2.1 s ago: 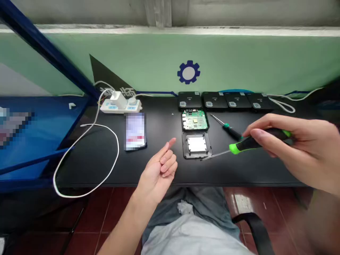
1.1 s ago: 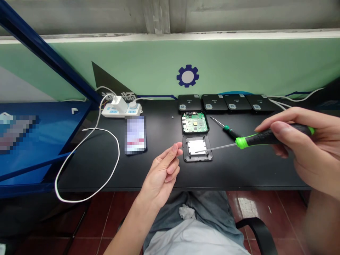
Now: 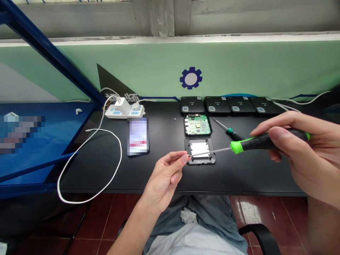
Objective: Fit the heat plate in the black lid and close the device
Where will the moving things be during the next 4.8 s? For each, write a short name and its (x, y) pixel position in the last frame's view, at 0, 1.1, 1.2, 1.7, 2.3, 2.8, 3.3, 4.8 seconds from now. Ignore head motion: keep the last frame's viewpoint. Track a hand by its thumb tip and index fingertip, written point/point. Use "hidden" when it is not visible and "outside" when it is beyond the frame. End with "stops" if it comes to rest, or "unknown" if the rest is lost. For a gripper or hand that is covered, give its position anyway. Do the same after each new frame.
large black and lime-green screwdriver: (249, 145) (250, 147) (251, 144) (244, 141) (239, 142) (237, 142) (236, 143) (232, 143)
left hand: (192, 155)/(187, 155) (205, 163)/(205, 152) (206, 159)/(208, 150) (212, 159)/(216, 144) (208, 158)/(215, 148) (205, 159)/(208, 151) stops
right hand: (263, 128)/(256, 138) (257, 133)/(250, 135) (257, 131)/(255, 135) (242, 130)/(253, 135) (234, 130)/(244, 134) (238, 129)/(247, 134) (235, 133)/(243, 136) (236, 139)/(233, 138)

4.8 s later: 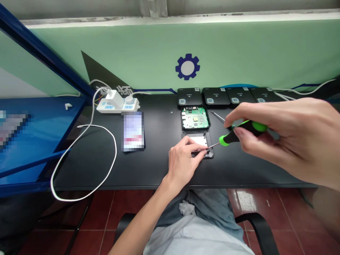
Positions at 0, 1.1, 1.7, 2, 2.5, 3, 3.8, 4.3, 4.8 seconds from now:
left hand: (204, 151)/(207, 147) (203, 151)/(207, 148) (203, 151)/(207, 148) (203, 151)/(206, 148) (203, 151)/(206, 146) (203, 151)/(207, 148) (202, 151)/(204, 145) (202, 151)/(203, 143) (202, 151)/(202, 139)
right hand: (235, 132)/(232, 131) (232, 131)/(234, 134) (235, 131)/(233, 135) (234, 134)/(240, 136) (237, 135)/(236, 133) (235, 138)/(235, 141) (232, 132)/(235, 134) (235, 132)/(234, 129) unknown

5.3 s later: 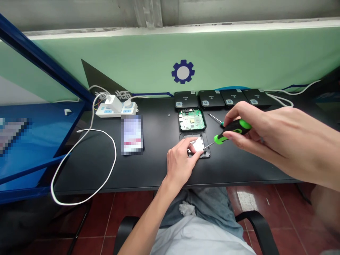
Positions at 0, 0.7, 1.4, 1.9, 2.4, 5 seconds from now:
large black and lime-green screwdriver: (224, 136) (224, 139) (224, 140) (224, 139) (238, 137) hidden
left hand: (199, 152)/(198, 140) (199, 151)/(199, 141) (199, 152)/(198, 142) (199, 152)/(199, 143) (190, 144)/(189, 143) (173, 145)/(170, 141)
right hand: (227, 137)/(232, 129) (220, 133)/(262, 136) (228, 143)/(227, 139) (226, 141)/(230, 136) (242, 134)/(245, 133) unknown

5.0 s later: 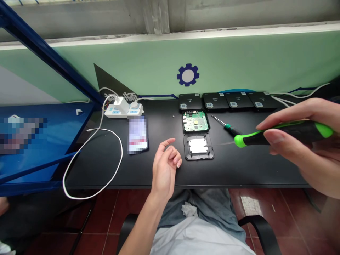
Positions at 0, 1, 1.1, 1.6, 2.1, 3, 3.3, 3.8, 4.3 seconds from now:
large black and lime-green screwdriver: hidden (243, 147) (243, 146) (242, 146) (242, 146) (228, 145) (223, 145) (213, 139) (209, 134)
left hand: (177, 145)/(174, 141) (193, 156)/(194, 157) (193, 156)/(194, 156) (194, 155)/(190, 157) (195, 156)/(192, 156) (193, 155)/(195, 157) (189, 153)/(187, 144) (193, 150)/(191, 139) (194, 154)/(191, 142)

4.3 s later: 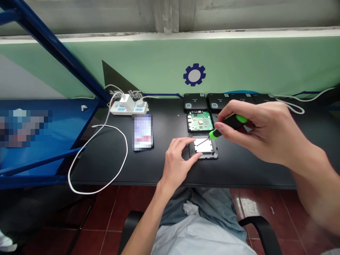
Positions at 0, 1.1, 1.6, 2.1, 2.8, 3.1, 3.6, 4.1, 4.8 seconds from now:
large black and lime-green screwdriver: (217, 132) (206, 132) (206, 129) (204, 132) (204, 134) (204, 133) (208, 129) (204, 133) (204, 133)
right hand: (218, 125)/(224, 128) (201, 121)/(213, 124) (202, 120)/(217, 121) (201, 123)/(213, 127) (200, 122)/(214, 127) (198, 124)/(210, 124) (204, 126)/(209, 125) (199, 124)/(213, 126) (198, 123)/(215, 126)

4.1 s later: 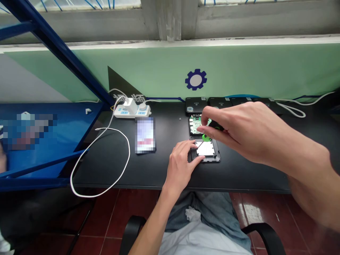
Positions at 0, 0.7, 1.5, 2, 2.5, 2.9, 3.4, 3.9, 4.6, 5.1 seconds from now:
large black and lime-green screwdriver: (207, 136) (207, 136) (209, 134) (207, 136) (210, 133) (210, 133) (209, 135) (207, 137) (221, 127) (262, 121)
left hand: (201, 155)/(199, 150) (201, 155)/(199, 148) (201, 155)/(199, 149) (201, 156)/(199, 150) (202, 155)/(198, 146) (202, 156)/(199, 149) (202, 155)/(199, 148) (201, 155)/(199, 145) (201, 155)/(199, 144) (197, 151)/(192, 137)
right hand: (203, 127)/(216, 129) (202, 126)/(218, 129) (207, 129)/(216, 130) (204, 127)/(218, 131) (209, 130)/(215, 127) (207, 134)/(215, 131) (205, 136)/(217, 133) (201, 133)/(210, 131) (225, 121)/(223, 123) (263, 118)/(258, 122)

